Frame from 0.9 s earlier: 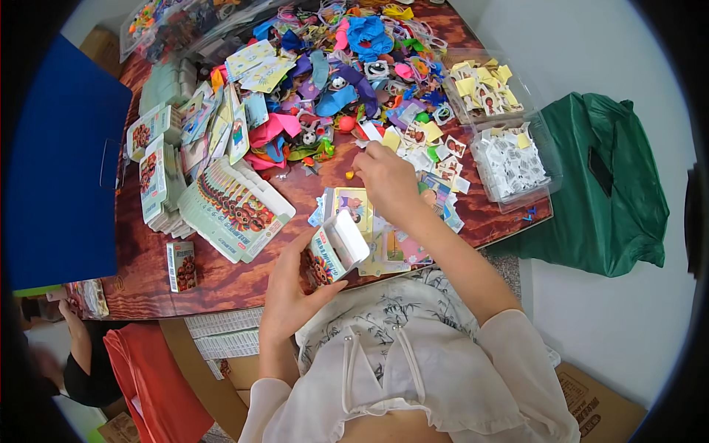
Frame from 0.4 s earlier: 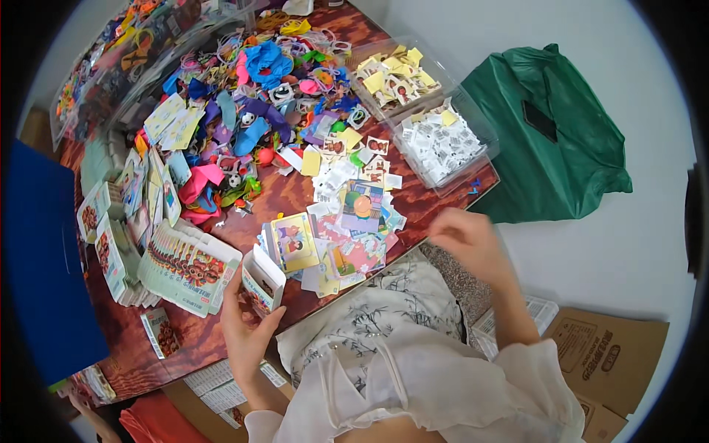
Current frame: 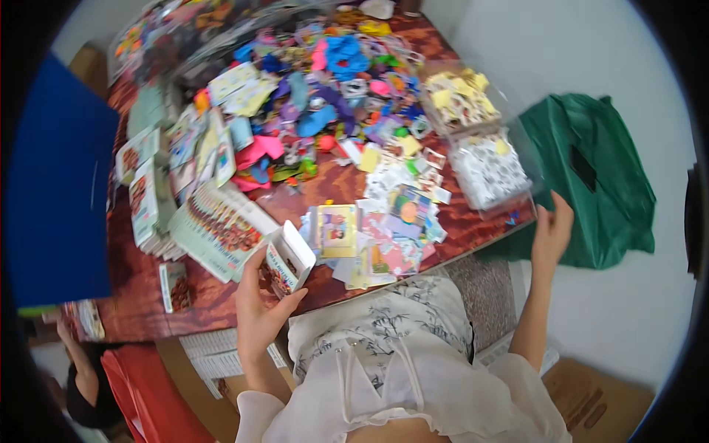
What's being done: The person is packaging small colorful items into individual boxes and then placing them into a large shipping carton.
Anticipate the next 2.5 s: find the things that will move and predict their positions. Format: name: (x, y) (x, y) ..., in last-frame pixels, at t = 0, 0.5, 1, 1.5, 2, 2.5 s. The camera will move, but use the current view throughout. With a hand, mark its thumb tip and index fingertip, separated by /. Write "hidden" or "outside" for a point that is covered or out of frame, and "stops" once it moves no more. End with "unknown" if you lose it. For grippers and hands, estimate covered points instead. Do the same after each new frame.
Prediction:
small open printed cardboard box: (288, 259) (301, 268) (297, 261) (301, 262) (300, 264) (310, 259)
left hand: (302, 293)/(267, 248) (313, 302)/(278, 262) (310, 296)/(275, 249) (312, 298)/(279, 251) (316, 299)/(279, 256) (324, 294)/(287, 249)
right hand: (546, 208)/(550, 202) (387, 163)/(389, 157) (403, 148)/(411, 140) (409, 173)/(401, 164) (388, 186)/(389, 179) (387, 189)/(386, 184)

